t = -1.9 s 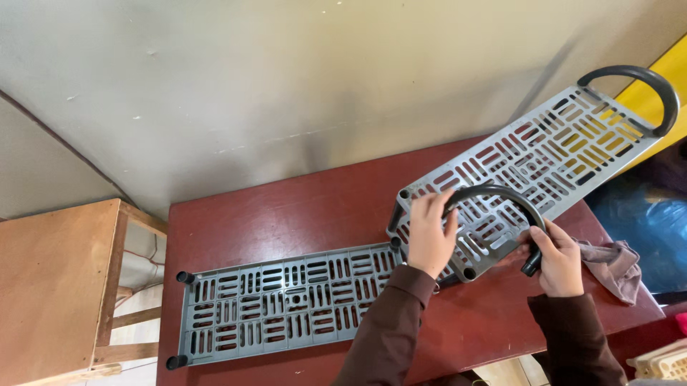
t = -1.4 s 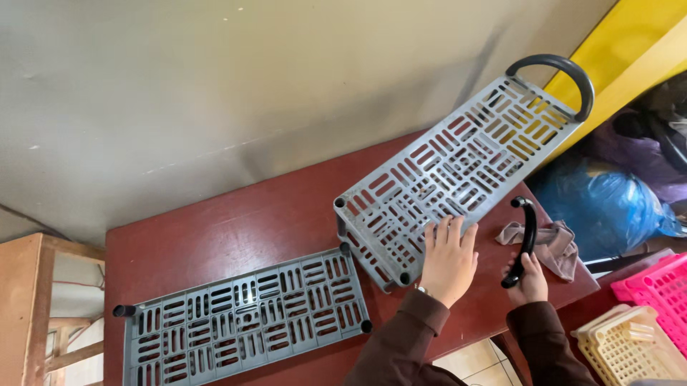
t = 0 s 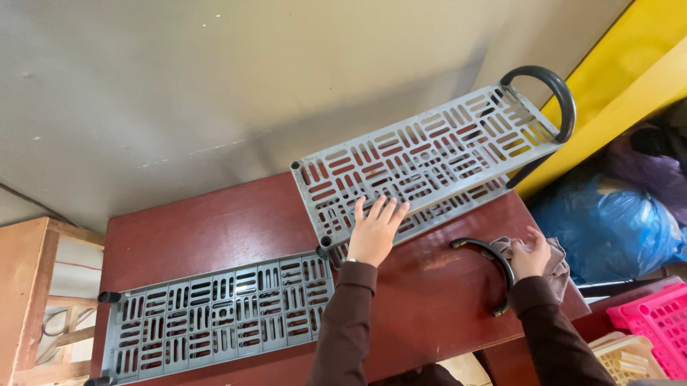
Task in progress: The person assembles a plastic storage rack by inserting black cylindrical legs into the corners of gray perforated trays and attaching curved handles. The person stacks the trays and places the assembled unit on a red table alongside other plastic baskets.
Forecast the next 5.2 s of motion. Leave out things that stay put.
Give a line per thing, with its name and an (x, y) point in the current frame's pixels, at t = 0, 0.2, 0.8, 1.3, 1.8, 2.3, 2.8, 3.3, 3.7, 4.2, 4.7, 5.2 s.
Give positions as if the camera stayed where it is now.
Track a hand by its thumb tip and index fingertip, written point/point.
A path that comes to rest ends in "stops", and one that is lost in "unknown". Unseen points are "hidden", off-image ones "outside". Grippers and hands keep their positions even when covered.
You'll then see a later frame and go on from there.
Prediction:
curved black handle: (555, 83) (549, 84) (560, 107) (558, 122) (566, 122) (558, 125) (562, 119) (562, 116) (592, 95) (577, 156) (519, 238) (493, 255)
gray perforated tray: (426, 157) (421, 156) (424, 166) (419, 172) stops
gray perforated tray: (413, 210) (410, 209) (407, 214) (401, 227) stops
black cylindrical leg: (323, 252) (317, 253) (307, 251) stops
black cylindrical leg: (528, 169) (522, 172) (528, 197) (524, 213) stops
black cylindrical leg: (491, 107) (487, 106) (504, 121) (506, 132) (513, 132) stops
left hand: (389, 222)/(405, 203) (377, 220)/(394, 201) (362, 224)/(383, 208) (427, 218)/(445, 196) (447, 221)/(470, 193) (442, 224)/(467, 198) (442, 225)/(467, 197) (442, 223)/(466, 196) (444, 225)/(467, 198) (465, 220)/(473, 193) (475, 270)/(472, 245) (461, 291)/(445, 262)
right hand: (512, 237)/(529, 223) (518, 213)/(536, 201) (549, 171)/(566, 157) (552, 186)/(567, 183) (560, 180)/(577, 181) (552, 167)/(560, 165) (558, 169)/(563, 160) (558, 169)/(565, 160) (586, 153)/(595, 141) (584, 208)/(584, 192) (534, 264)/(526, 251) (505, 269)/(508, 253)

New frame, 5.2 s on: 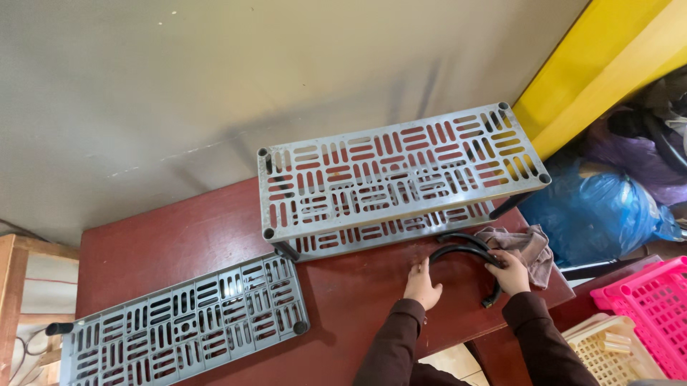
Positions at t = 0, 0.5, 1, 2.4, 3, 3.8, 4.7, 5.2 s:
left hand: (440, 285)/(424, 256) (431, 282)/(422, 256) (326, 254)/(295, 249) (274, 239)/(289, 238) (325, 241)/(328, 221) (327, 235)/(325, 221) (325, 236)/(322, 222) (269, 230)/(247, 214)
right hand: (483, 263)/(486, 246) (480, 255)/(483, 242) (498, 213)/(518, 212) (364, 227)/(350, 210) (365, 228)/(350, 211) (539, 168)/(532, 168) (532, 177)/(535, 165) (550, 164)/(539, 162)

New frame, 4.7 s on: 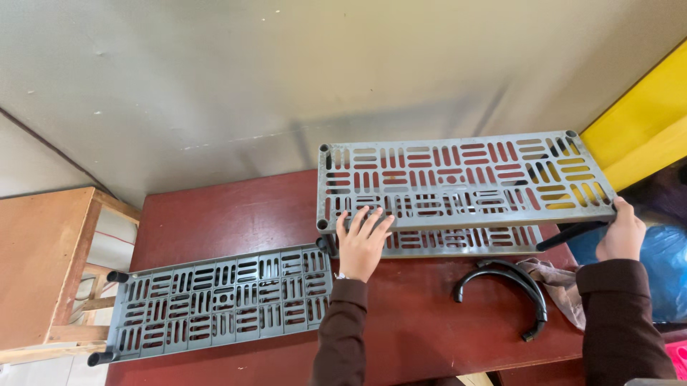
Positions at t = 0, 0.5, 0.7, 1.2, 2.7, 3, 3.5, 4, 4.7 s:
gray perforated tray: (455, 178) (458, 179) (459, 179) (462, 181) (459, 176) (461, 180) (458, 188) (467, 189) (392, 224)
left hand: (388, 230)/(389, 216) (335, 215)/(319, 197) (333, 215)/(322, 197) (331, 214)/(323, 203) (331, 185)/(333, 163) (318, 190)/(303, 167) (341, 207)/(321, 181) (334, 211)/(315, 184) (211, 267)/(209, 237)
right hand: (606, 209)/(610, 198) (629, 199)/(614, 196) (612, 202)/(636, 190) (477, 227)/(459, 199) (498, 227)/(482, 203) (497, 227)/(481, 204) (530, 226)/(565, 195) (621, 205)/(638, 191) (570, 199)/(588, 184)

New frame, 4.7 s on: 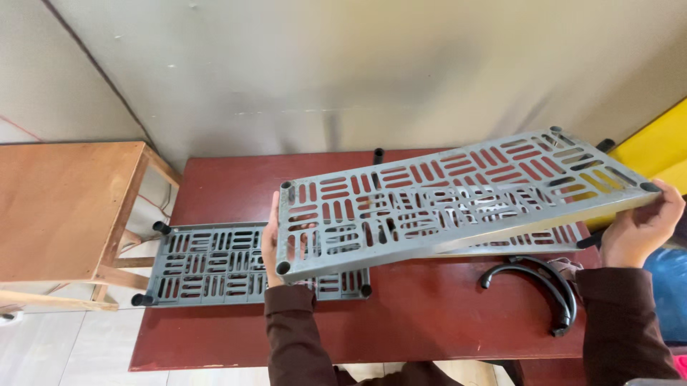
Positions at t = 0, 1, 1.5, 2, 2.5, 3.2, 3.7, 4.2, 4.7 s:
gray perforated tray: (464, 198) (232, 224) (246, 255) (261, 252) (269, 251) stops
black cylindrical leg: (388, 232) (388, 232) (388, 232) (388, 232) (388, 232) (388, 232) (388, 232) (400, 235) (404, 225)
left hand: (281, 218)/(276, 193) (112, 259)/(116, 260) (136, 272)/(140, 261) (159, 263)/(155, 263) (169, 277)/(168, 265) (156, 271)/(159, 260) (268, 230)/(260, 212) (410, 244)/(397, 212) (413, 234)/(403, 221)
right hand: (625, 205)/(649, 191) (387, 166)/(391, 146) (382, 207)/(397, 179) (395, 274)/(387, 246) (387, 267)/(390, 244) (385, 269)/(392, 247) (420, 262)/(425, 252) (427, 275)/(423, 249) (426, 280)/(417, 252)

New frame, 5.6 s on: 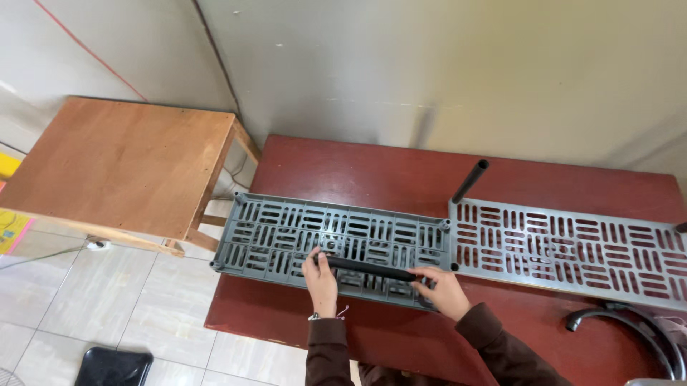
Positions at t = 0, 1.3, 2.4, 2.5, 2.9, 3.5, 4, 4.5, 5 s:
black cylindrical leg: (367, 268) (339, 288) stops
black cylindrical leg: (470, 181) (470, 181) (459, 208) (421, 218) (363, 258) (354, 276) stops
left hand: (321, 255)/(320, 248) (488, 202)/(477, 164) (429, 183)/(422, 171) (388, 195)/(381, 184) (325, 241)/(321, 235) (321, 257)/(314, 252) (396, 259)/(387, 243) (540, 296)/(538, 271) (536, 298)/(558, 275)
right hand: (414, 284)/(409, 270) (468, 280)/(473, 258) (472, 279)/(475, 260) (477, 269)/(477, 254) (395, 280)/(390, 259) (389, 287)/(385, 274) (480, 271)/(479, 263) (652, 304)/(666, 297) outside

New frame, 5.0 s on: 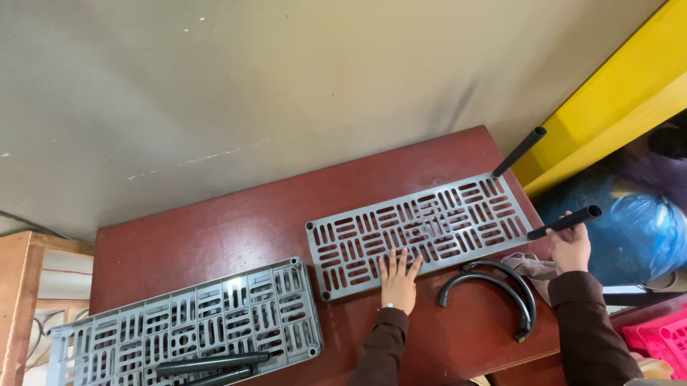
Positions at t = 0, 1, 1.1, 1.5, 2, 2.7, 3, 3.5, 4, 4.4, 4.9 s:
black cylindrical leg: (565, 222) (450, 253) (423, 264) (299, 307) (235, 343) (200, 359) stops
left hand: (412, 283)/(420, 255) (427, 278)/(420, 246) (402, 282)/(405, 250) (270, 319)/(273, 303) (203, 350)/(206, 337) (300, 302)/(298, 285) (400, 291)/(397, 272) (407, 299)/(408, 265) (406, 303)/(409, 268) stops
right hand: (546, 227)/(566, 211) (445, 249)/(439, 242) (418, 268)/(411, 254) (339, 310)/(330, 297) (274, 333)/(268, 323) (356, 286)/(351, 270) (427, 278)/(425, 258) (470, 229)/(476, 207) (536, 159)/(563, 130) (532, 145)/(544, 125) (531, 143)/(535, 134)

